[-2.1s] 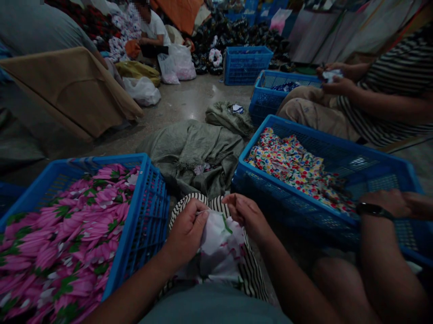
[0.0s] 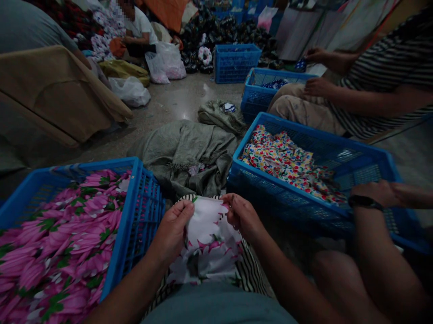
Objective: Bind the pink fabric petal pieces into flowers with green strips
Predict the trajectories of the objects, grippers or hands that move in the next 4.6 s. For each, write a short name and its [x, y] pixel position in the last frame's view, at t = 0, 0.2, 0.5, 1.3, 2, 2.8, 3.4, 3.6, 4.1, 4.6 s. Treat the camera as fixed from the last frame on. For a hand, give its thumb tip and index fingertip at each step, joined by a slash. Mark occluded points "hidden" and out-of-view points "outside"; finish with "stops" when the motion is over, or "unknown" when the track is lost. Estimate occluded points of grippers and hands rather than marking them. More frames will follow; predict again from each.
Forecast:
pink and white fabric flower with green base: hidden hidden hidden hidden hidden [224, 248] [208, 232] [207, 231] [204, 239] [207, 241]
small metal thread snips: hidden hidden hidden [234, 213] hidden hidden hidden hidden [219, 218] [218, 215]
left hand: [198, 205]/[195, 211] [200, 206]/[197, 211] [201, 204]/[200, 206] [201, 205]/[203, 208] [122, 228]/[119, 221] [222, 266]/[217, 274] [204, 221]/[207, 219] [203, 222]/[206, 221] [202, 219]/[204, 217] [204, 220]/[206, 221]
right hand: [232, 197]/[222, 202] [230, 197]/[223, 203] [229, 205]/[224, 204] [224, 212]/[224, 218] [234, 217]/[236, 224] [237, 221]/[236, 230] [217, 223]/[220, 228] [216, 224]/[219, 230] [220, 216]/[212, 220] [227, 207]/[217, 214]

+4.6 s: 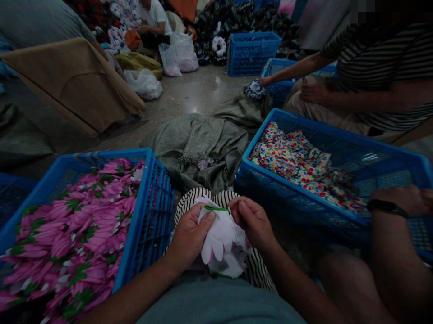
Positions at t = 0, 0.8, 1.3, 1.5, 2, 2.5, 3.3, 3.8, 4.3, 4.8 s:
pink and white fabric flower with green base: [218, 233] [225, 220] [225, 227] [226, 236] [225, 247] [222, 248] [225, 237] [216, 220] [212, 225] [172, 223]
small metal thread snips: [230, 210] hidden hidden hidden hidden hidden [243, 215] [242, 214] [252, 214] [262, 214]
left hand: [216, 213]/[217, 214] [231, 226]/[224, 202] [222, 227]/[230, 198] [226, 213]/[227, 208] [230, 216]/[228, 218] [231, 218]/[229, 221] [223, 204]/[222, 204] [210, 202]/[212, 205] [211, 203]/[223, 211] unknown
right hand: [239, 202]/[229, 208] [227, 212]/[224, 212] [232, 218]/[230, 219] [231, 221]/[227, 218] [240, 213]/[231, 217] [238, 216]/[230, 221] [229, 222]/[228, 221] [230, 212]/[231, 221] [224, 213]/[226, 223] [256, 212]/[255, 221]

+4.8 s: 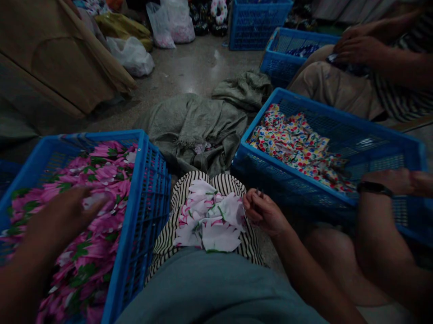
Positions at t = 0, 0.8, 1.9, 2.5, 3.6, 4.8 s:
pink and white fabric flower with green base: [166, 202] [108, 199] stops
pink and white fabric flower with green base: hidden [216, 215] [217, 215] [215, 222] [217, 225] [218, 224]
small metal thread snips: [259, 194] hidden hidden [225, 201] [226, 205] [227, 210]
right hand: [253, 192]/[251, 201] [223, 208]/[223, 209] [242, 203]/[234, 201] [226, 210]/[222, 213] [230, 217]/[220, 198] [230, 217]/[227, 218]

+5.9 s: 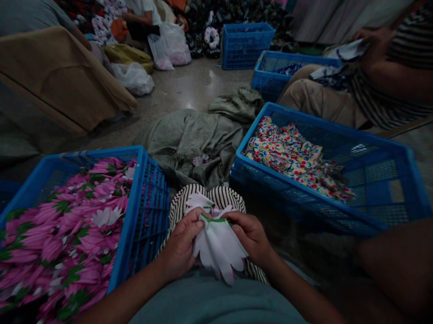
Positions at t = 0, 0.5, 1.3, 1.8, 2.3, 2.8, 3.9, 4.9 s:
pink and white fabric flower with green base: [219, 245] [219, 244] [216, 240] [216, 230] [218, 224] [214, 232] [212, 237] [219, 224]
small metal thread snips: hidden hidden hidden hidden [238, 206] [241, 214] [223, 220] [238, 212]
left hand: [207, 222]/[209, 223] [207, 222]/[209, 225] [218, 222]/[216, 219] [220, 226]/[223, 215] [215, 213]/[219, 209] [211, 213]/[215, 215] [217, 217]/[218, 223] [213, 204]/[213, 205]
right hand: [230, 225]/[219, 224] [231, 227]/[219, 224] [221, 234]/[226, 238] [222, 220]/[221, 224] [227, 210]/[230, 214] [226, 217]/[227, 214] [226, 228]/[220, 212] [235, 218]/[224, 214]

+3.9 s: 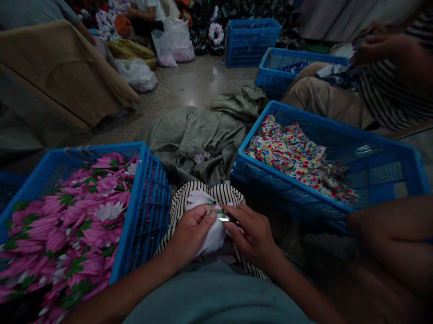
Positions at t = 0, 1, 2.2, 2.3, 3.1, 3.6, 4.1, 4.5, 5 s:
pink and white fabric flower with green base: [213, 233] [220, 220] [219, 218] [218, 217] hidden hidden hidden hidden hidden
pink and white fabric flower with green base: hidden hidden hidden hidden hidden [228, 226] [237, 225] [226, 228] [224, 232]
small metal thread snips: [224, 217] [239, 209] hidden hidden [260, 203] [254, 201] [248, 198] [248, 205] [248, 217]
left hand: [219, 213]/[220, 220] [214, 201]/[215, 202] [208, 199]/[209, 207] [209, 196]/[213, 202] unknown
right hand: [228, 225]/[222, 209] [236, 215]/[226, 211] [234, 203]/[234, 226] [230, 200]/[228, 219] [246, 202]/[246, 209] [233, 214]/[232, 217] [236, 199]/[234, 200] [234, 230]/[231, 225] [233, 216]/[233, 227]

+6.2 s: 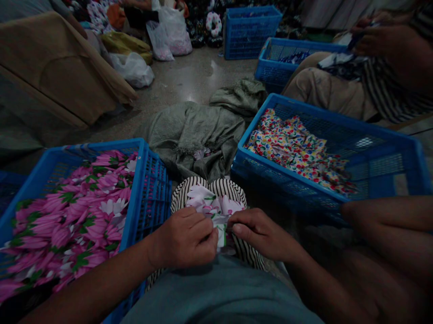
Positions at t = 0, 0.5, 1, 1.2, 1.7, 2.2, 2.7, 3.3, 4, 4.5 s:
pink and white fabric flower with green base: [219, 233] [221, 237] [218, 227] [217, 223] [220, 226] [213, 229] [216, 226] [217, 230] [221, 215] [224, 217]
small metal thread snips: hidden hidden [251, 206] [241, 213] [248, 203] [257, 200] [239, 210] [239, 210] [241, 206] [242, 201]
left hand: [212, 231]/[207, 241] [214, 234]/[212, 244] [218, 210]/[218, 205] [221, 214]/[221, 209] [211, 219]/[216, 216] [214, 205]/[207, 211] [216, 203]/[211, 209] [218, 205]/[214, 212] [217, 194]/[221, 200] [222, 206]/[220, 217]
right hand: [232, 227]/[232, 240] [234, 222]/[239, 241] [235, 206]/[234, 211] [227, 216]/[230, 213] [234, 205]/[236, 212] [247, 200]/[245, 208] [238, 212]/[232, 206] [239, 214]/[230, 211] [228, 211]/[223, 205] [231, 203]/[228, 209]

